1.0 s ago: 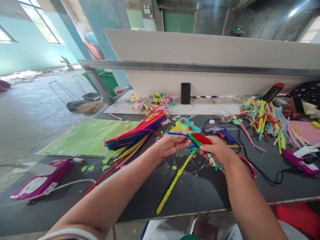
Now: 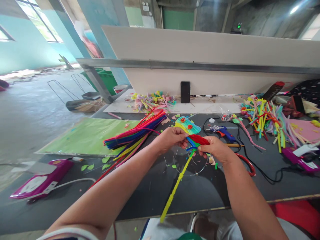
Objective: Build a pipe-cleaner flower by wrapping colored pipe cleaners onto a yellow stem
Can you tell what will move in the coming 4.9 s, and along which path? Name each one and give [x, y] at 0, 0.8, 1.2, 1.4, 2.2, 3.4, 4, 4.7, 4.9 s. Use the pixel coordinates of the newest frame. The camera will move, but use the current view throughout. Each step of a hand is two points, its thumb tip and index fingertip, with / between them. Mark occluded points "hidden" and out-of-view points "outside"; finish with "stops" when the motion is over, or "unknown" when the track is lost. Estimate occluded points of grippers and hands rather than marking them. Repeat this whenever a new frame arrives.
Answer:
red, green and blue pipe-cleaner flower with yellow stem: [194, 151] [193, 152] [193, 151] [193, 151] [193, 151] [194, 151] [204, 133] stops
left hand: [191, 135]/[187, 139] [189, 138]/[187, 140] [189, 138]/[187, 140] [190, 138]/[187, 141] [189, 138]/[186, 141] [192, 137]/[187, 142] [176, 123]/[178, 125] [188, 140]/[192, 138] [188, 142]/[194, 141]
right hand: [198, 149]/[198, 149] [197, 148]/[195, 147] [196, 148]/[194, 146] [196, 148]/[194, 146] [195, 150]/[194, 145] [197, 149]/[196, 146] [208, 133]/[210, 132] stops

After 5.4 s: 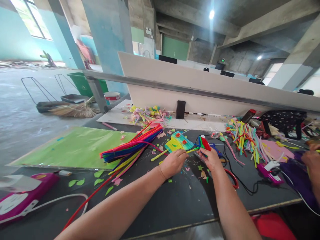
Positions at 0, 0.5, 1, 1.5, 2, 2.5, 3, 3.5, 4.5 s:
red, green and blue pipe-cleaner flower with yellow stem: [197, 149] [196, 149] [197, 148] [194, 151] [183, 159] [182, 158] [181, 157] [180, 159] [181, 161]
left hand: [185, 159]/[190, 157] [185, 159]/[189, 157] [180, 158]/[186, 153] [178, 148]/[182, 144] [180, 158]/[185, 154] [180, 156]/[183, 155] [180, 155]/[181, 153] [179, 156]/[180, 156] [179, 160]/[180, 161]
right hand: [200, 148]/[202, 147] [200, 149]/[202, 148] [198, 148]/[200, 148] [197, 151]/[197, 149] [186, 158]/[186, 154] [189, 153]/[188, 151] [185, 156]/[186, 155] [185, 157]/[183, 160] [185, 160]/[185, 163]

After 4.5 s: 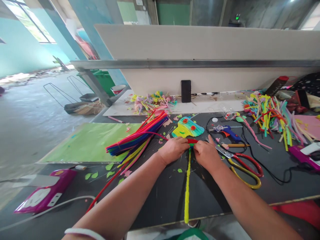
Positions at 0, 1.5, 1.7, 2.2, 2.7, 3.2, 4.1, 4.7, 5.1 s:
red, green and blue pipe-cleaner flower with yellow stem: [190, 149] [197, 143] [198, 142] [197, 143] [195, 146] [194, 147] [197, 146] [195, 146] [195, 147]
left hand: [187, 149]/[189, 149] [190, 141]/[190, 131] [186, 135]/[186, 127] [191, 136]/[189, 143] [195, 140]/[195, 137] [195, 141]/[195, 139] [195, 148]/[199, 140] [191, 143]/[195, 141] [191, 142]/[195, 142]
right hand: [195, 148]/[195, 151] [201, 138]/[201, 137] [203, 137]/[202, 135] [202, 138]/[201, 136] [200, 139]/[199, 138] [200, 141]/[197, 141] [200, 139]/[200, 139] [200, 140]/[199, 140] [200, 143]/[199, 141]

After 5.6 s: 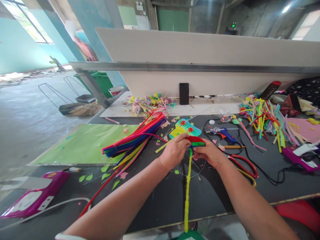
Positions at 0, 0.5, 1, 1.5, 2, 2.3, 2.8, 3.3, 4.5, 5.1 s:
red, green and blue pipe-cleaner flower with yellow stem: [191, 151] [190, 152] [194, 147] [192, 152] [191, 154] [191, 155] [192, 158] [195, 154] [196, 149] [196, 147]
left hand: [188, 145]/[191, 145] [190, 145]/[188, 144] [189, 138]/[190, 137] [194, 144]/[191, 145] [194, 148]/[193, 146] [195, 150]/[193, 147] [195, 152]/[193, 151] [188, 149]/[191, 143] [199, 154]/[197, 146] [196, 152]/[197, 146]
right hand: [193, 149]/[192, 141] [192, 150]/[191, 144] [197, 145]/[195, 141] [195, 148]/[193, 144] [195, 151]/[192, 145] [195, 153]/[192, 139] [193, 156]/[193, 150] [197, 151]/[195, 145] [197, 146]/[197, 142] [198, 142]/[198, 141]

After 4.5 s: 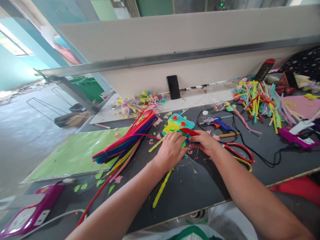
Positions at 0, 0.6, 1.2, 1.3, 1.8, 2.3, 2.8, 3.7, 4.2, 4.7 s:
left hand: [191, 148]/[188, 140] [187, 146]/[188, 140] [186, 146]/[190, 142] [186, 146]/[190, 141] [183, 143]/[182, 146] [174, 132]/[175, 129] [181, 138]/[181, 143] [172, 131]/[173, 136] [179, 136]/[181, 142] [184, 145]/[188, 146]
right hand: [188, 140]/[188, 136] [189, 136]/[188, 135] [188, 136]/[188, 134] [188, 138]/[187, 135] [186, 144]/[185, 140] [191, 136]/[190, 132] [185, 142]/[184, 137] [191, 131]/[190, 135] [185, 138]/[184, 135] [185, 138]/[185, 136]

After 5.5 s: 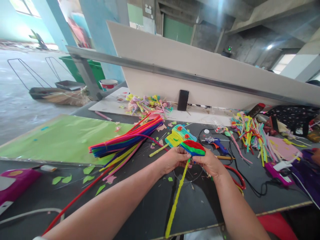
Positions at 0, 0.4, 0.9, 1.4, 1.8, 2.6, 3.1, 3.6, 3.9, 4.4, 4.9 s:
red, green and blue pipe-cleaner flower with yellow stem: [190, 159] [189, 159] [187, 161] [190, 160] [191, 159] [187, 155] [194, 154] [191, 154] stops
left hand: [192, 156]/[194, 157] [191, 156]/[193, 158] [192, 157]/[193, 157] [190, 155]/[190, 155] [186, 146]/[183, 150] [182, 141]/[179, 144] [186, 142]/[191, 150] [192, 152]/[189, 154] [192, 150]/[189, 153] [192, 151]/[190, 152] [193, 152]/[193, 152]
right hand: [193, 158]/[190, 147] [189, 157]/[187, 151] [190, 159]/[188, 147] [193, 156]/[193, 150] [193, 157]/[192, 150] [201, 146]/[196, 146] [199, 149]/[198, 144] [198, 149]/[197, 142] [197, 152]/[195, 149] [195, 152]/[192, 150] [195, 150]/[193, 151]

